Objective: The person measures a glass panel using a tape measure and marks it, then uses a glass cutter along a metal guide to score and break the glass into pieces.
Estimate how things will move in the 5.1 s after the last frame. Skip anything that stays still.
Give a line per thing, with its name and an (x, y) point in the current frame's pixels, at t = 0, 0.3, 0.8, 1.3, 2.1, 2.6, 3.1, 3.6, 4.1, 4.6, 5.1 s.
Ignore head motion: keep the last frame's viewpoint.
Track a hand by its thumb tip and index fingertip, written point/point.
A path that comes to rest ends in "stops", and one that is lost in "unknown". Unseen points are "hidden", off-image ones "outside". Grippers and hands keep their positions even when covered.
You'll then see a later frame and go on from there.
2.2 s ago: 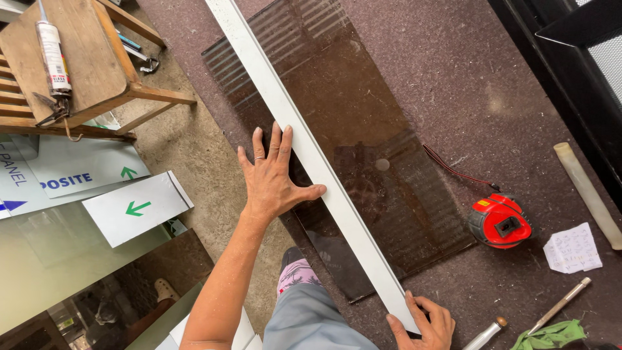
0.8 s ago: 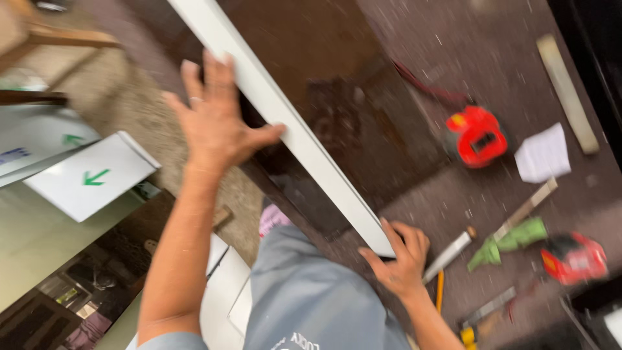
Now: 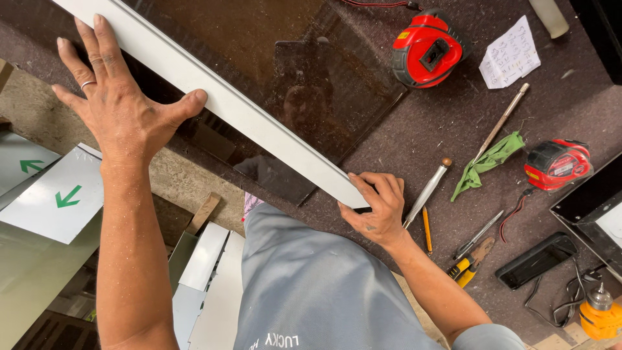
long white aluminum straightedge: (190, 78) (188, 78) (192, 78) (194, 74) (197, 73) (203, 74) stops
right hand: (340, 202)/(350, 177) (340, 201)/(350, 175) (340, 201)/(350, 176) (340, 198)/(351, 174) (339, 187)/(350, 174) stops

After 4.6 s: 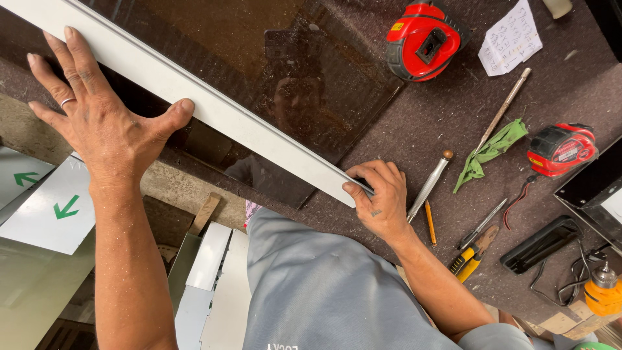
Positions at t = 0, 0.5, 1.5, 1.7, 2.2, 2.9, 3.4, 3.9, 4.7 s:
long white aluminum straightedge: (176, 85) (176, 84) (176, 85) (170, 83) (108, 64) (107, 73) (117, 80) stops
left hand: (191, 111)/(78, 38) (191, 111)/(76, 39) (193, 111)/(80, 41) (189, 110)/(70, 41) (189, 112)/(74, 58) outside outside outside outside
right hand: (342, 185)/(348, 176) (342, 183)/(348, 174) (343, 181)/(350, 173) (338, 178)/(347, 165) (308, 167)/(313, 156) (337, 181)/(337, 163) (350, 191)/(350, 174) (354, 185)/(355, 169) (352, 187)/(354, 172)

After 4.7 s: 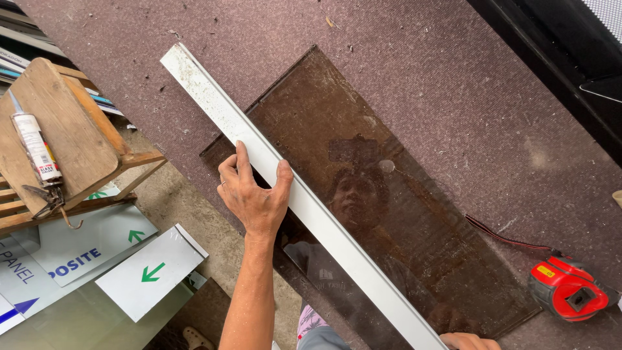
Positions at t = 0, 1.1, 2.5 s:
long white aluminum straightedge: (307, 206) (307, 205) (324, 228)
left hand: (290, 164)/(242, 146) (288, 163)/(241, 146) (319, 213)/(273, 176)
right hand: (440, 349)/(443, 334) (441, 349)/(443, 337) (411, 325)/(379, 290)

